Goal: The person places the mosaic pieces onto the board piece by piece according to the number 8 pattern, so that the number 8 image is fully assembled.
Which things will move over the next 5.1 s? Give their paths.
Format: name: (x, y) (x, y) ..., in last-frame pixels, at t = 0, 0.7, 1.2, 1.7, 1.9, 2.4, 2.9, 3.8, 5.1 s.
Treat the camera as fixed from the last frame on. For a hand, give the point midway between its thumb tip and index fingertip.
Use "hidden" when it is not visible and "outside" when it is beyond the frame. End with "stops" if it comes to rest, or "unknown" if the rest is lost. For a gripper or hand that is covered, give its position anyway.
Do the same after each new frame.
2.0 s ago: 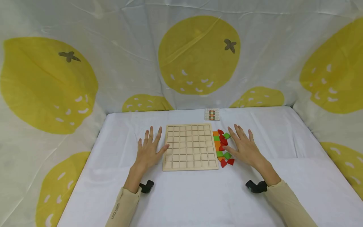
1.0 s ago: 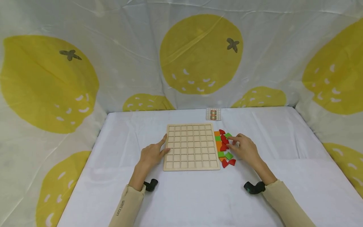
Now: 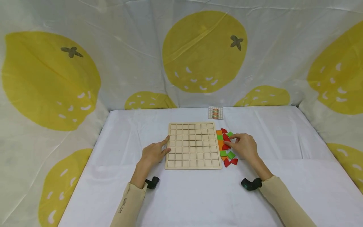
red quarter-circle mosaic piece: (227, 139) (228, 139) (228, 139) (229, 140) (229, 140) (229, 140) (223, 137) (201, 132) (198, 132)
right hand: (225, 141) (224, 141) (226, 141) (227, 141) (227, 141) (227, 141) (217, 138) (196, 132) (194, 132)

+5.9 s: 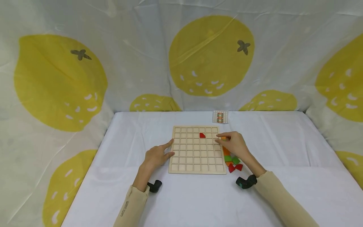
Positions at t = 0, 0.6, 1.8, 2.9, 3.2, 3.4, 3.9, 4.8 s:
green square mosaic piece: (236, 138) (236, 138) (236, 138) (235, 137) (236, 137) (233, 136) (217, 138) (205, 141)
right hand: (213, 139) (231, 147) (234, 141) (235, 139) (234, 138) (232, 137) (216, 138) (203, 141)

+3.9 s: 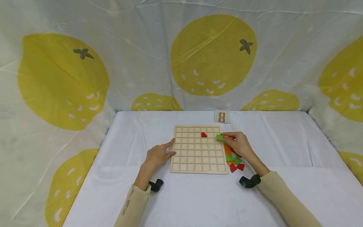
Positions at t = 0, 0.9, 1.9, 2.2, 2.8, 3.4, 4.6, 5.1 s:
green square mosaic piece: (219, 137) (207, 140) stops
right hand: (218, 138) (204, 141) (203, 140) (203, 140) (216, 139) (232, 144) (238, 155) (238, 153)

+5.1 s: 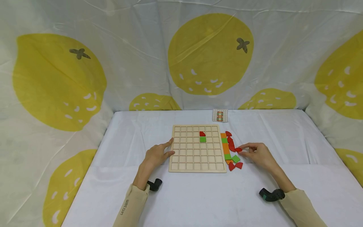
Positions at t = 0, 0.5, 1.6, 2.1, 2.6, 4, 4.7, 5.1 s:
red quarter-circle mosaic piece: (239, 149) (239, 147) (240, 148) (241, 150) (241, 151) (232, 148) (208, 146) (205, 145)
right hand: (237, 151) (237, 147) (237, 150) (240, 152) (240, 154) (228, 150) (204, 146) (202, 146)

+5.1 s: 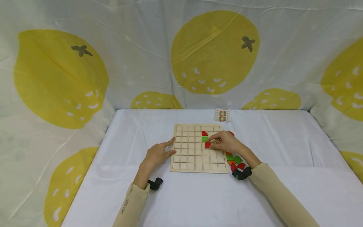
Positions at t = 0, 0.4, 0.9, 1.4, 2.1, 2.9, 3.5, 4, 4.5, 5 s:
right hand: (204, 146) (203, 146) (202, 146) (202, 145) (226, 146) stops

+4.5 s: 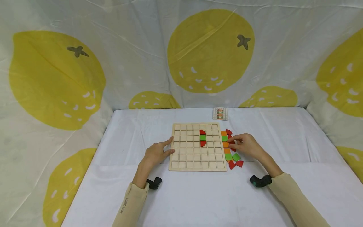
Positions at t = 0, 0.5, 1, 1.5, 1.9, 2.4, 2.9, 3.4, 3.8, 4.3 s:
orange square mosaic piece: (226, 144) (226, 145) (226, 143) (216, 143) (201, 144) (198, 143) stops
right hand: (225, 145) (225, 146) (225, 145) (215, 145) (200, 145) (196, 144) (194, 144) (194, 145) (200, 142) (220, 140)

